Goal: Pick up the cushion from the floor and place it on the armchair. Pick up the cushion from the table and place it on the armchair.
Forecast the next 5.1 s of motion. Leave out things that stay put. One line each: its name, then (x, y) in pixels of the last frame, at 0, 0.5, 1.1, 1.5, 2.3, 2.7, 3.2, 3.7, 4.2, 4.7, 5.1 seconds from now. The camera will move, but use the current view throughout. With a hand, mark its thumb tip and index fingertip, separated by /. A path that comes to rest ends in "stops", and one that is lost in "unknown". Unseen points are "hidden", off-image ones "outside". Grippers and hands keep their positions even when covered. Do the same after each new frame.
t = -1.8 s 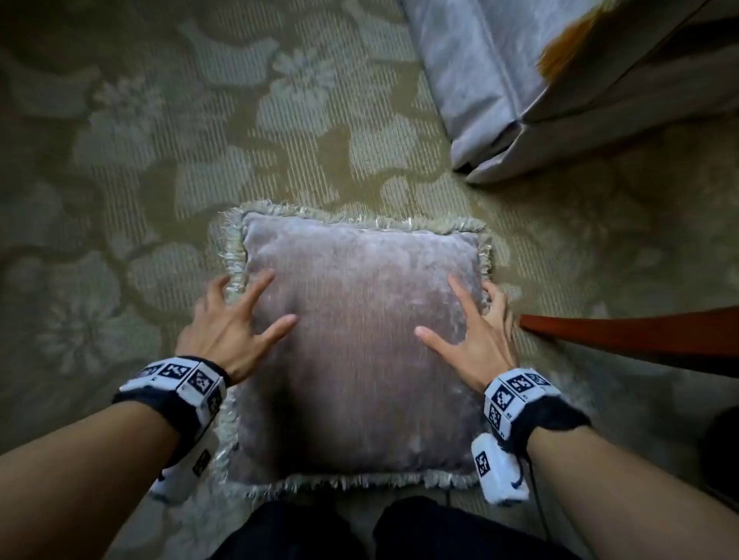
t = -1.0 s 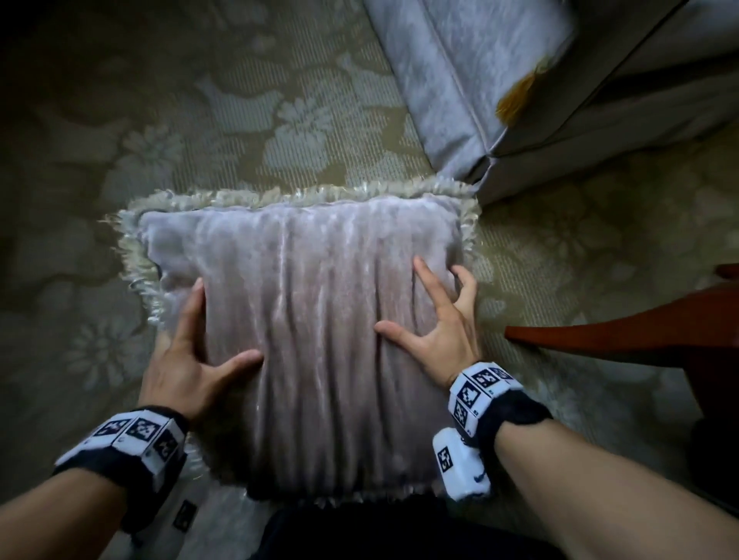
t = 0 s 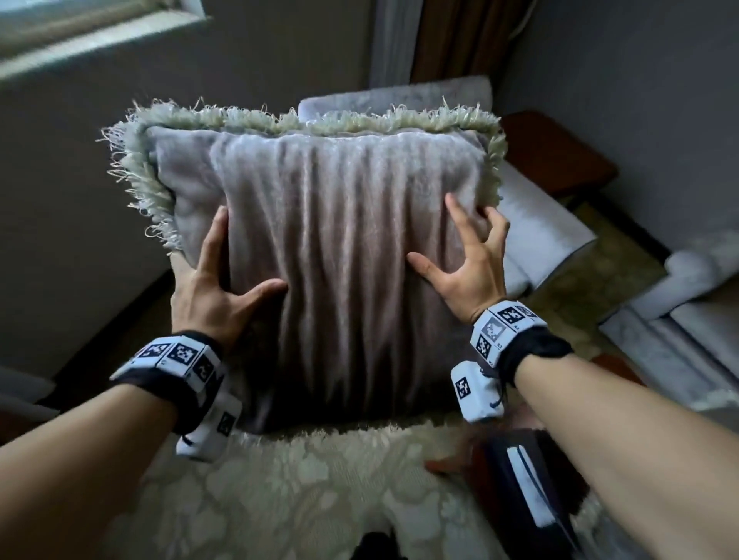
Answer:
mauve fringed velvet cushion: (341, 271) (455, 91) (452, 83) (462, 116) (427, 147) (426, 150) (437, 141) (437, 141) hidden hidden hidden
left hand: (286, 283)/(218, 206) (407, 96)/(358, 32) (419, 93)/(388, 58) (432, 134)/(403, 113) (418, 179)/(391, 163) (413, 187)/(386, 167) (471, 156)/(461, 153) (596, 114)/(589, 110) outside outside outside
right hand: (414, 258)/(450, 197) (511, 102)/(550, 59) (493, 90)/(513, 64) (478, 123)/(482, 105) (446, 174)/(452, 152) (445, 176)/(452, 154) (505, 154)/(506, 149) (636, 127)/(637, 127) outside outside outside

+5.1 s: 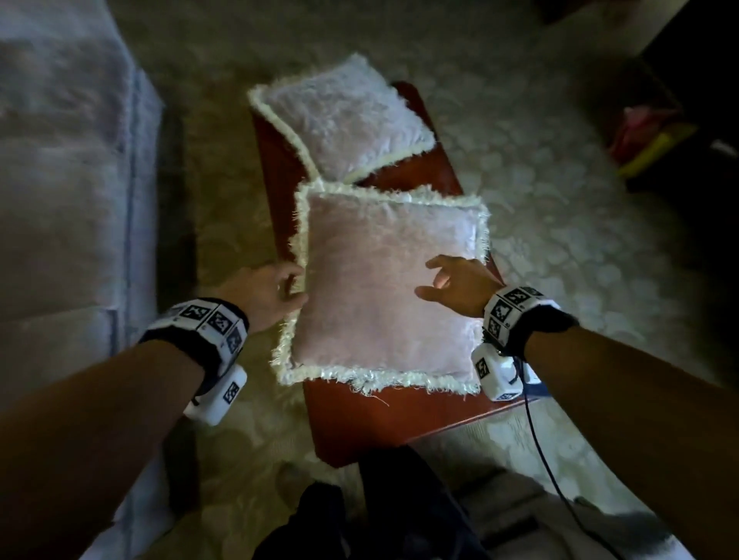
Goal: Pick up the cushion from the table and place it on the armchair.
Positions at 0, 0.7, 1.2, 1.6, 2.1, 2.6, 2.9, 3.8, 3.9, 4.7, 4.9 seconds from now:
mauve fringed velvet cushion: (385, 286) (388, 267) (385, 264) (254, 263) outside outside outside outside outside outside outside
left hand: (309, 293)/(304, 272) (351, 269)/(332, 245) (342, 271)/(323, 236) (204, 275)/(159, 235) outside outside outside outside outside outside outside
right hand: (415, 287)/(427, 267) (425, 278)/(453, 249) (420, 272)/(448, 241) (307, 257)/(339, 206) outside outside outside outside outside outside outside

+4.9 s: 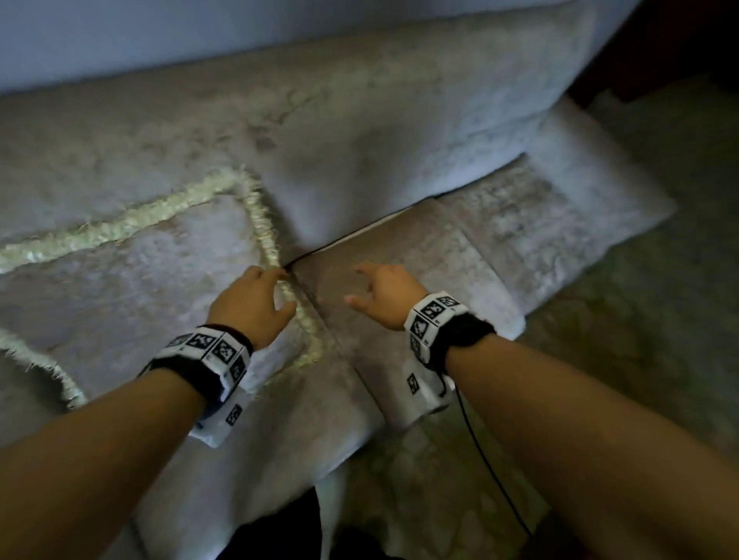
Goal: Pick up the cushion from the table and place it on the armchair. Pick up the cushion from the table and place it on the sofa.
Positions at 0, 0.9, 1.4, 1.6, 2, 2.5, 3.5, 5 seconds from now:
mauve fringed velvet cushion: outside outside outside outside outside outside outside (455, 174)
left hand: (295, 299)/(284, 277) outside outside outside outside outside outside (437, 212)/(388, 166)
right hand: (346, 297)/(357, 266) outside outside outside outside outside outside (497, 176)/(506, 133)

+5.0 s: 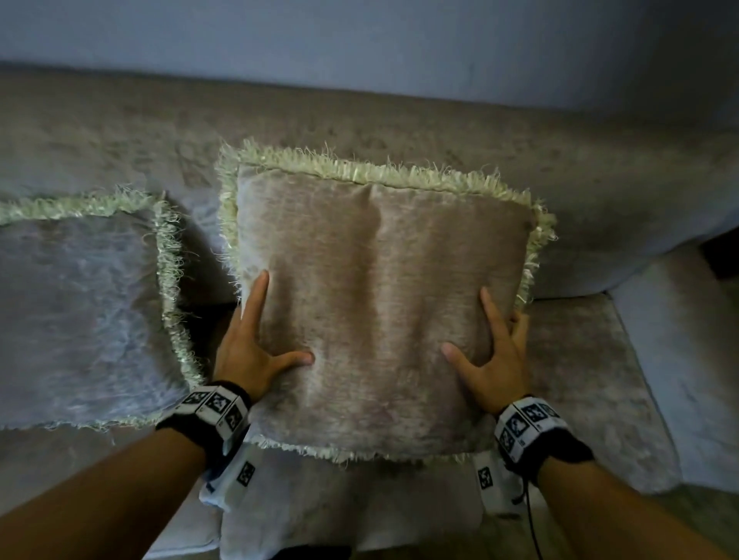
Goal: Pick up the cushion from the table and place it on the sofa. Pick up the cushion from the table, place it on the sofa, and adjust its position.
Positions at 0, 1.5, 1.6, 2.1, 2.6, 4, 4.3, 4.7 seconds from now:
mauve fringed velvet cushion: (379, 314) (359, 291) stops
left hand: (316, 357)/(261, 269) (552, 369)/(547, 341) (624, 435)/(619, 399) outside unknown
right hand: (446, 345)/(486, 291) (619, 433)/(635, 401) (707, 525)/(726, 486) unknown

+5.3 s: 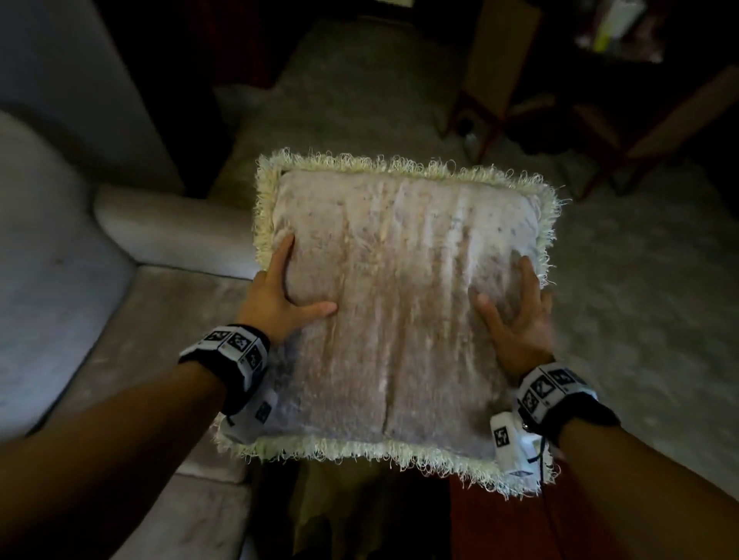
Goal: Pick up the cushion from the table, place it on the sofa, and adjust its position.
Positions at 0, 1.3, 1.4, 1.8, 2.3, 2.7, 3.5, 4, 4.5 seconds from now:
mauve fringed velvet cushion: (398, 314) (66, 298) (59, 306) (68, 323) (68, 326) stops
left hand: (340, 304)/(291, 231) (14, 337)/outside (9, 343)/outside (46, 354)/outside (50, 354)/outside (46, 315)/(19, 323) (146, 212)/(104, 207) (150, 212)/(107, 208) (131, 231)/(88, 244)
right hand: (481, 296)/(529, 257) (65, 235)/(46, 196) (60, 247)/(36, 208) (88, 272)/(61, 236) (96, 272)/(69, 239) (101, 251)/(97, 243) (176, 170)/(148, 166) (188, 171)/(155, 167) (186, 187)/(144, 179)

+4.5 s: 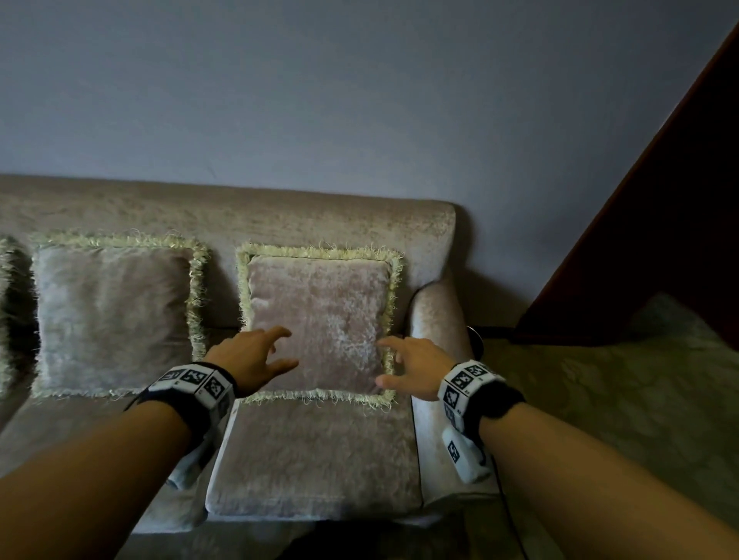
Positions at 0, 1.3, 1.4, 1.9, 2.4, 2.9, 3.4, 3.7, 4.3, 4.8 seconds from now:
mauve fringed velvet cushion: (319, 323) (319, 309) (319, 308) (310, 289) (313, 291) (312, 290) (318, 299) stops
left hand: (301, 361)/(293, 335) (285, 311)/(269, 283) (285, 315)/(268, 284) (285, 326)/(255, 314) (295, 331)/(268, 328) (283, 319)/(267, 315) (254, 304)/(250, 295) (155, 341)/(157, 324) outside outside
right hand: (374, 379)/(377, 338) (341, 313)/(363, 289) (340, 311)/(362, 287) (327, 280)/(338, 246) (325, 280)/(330, 248) (339, 287)/(343, 263) (309, 305)/(317, 291) (250, 327)/(254, 303) (36, 353)/(61, 324) outside/(5, 329)

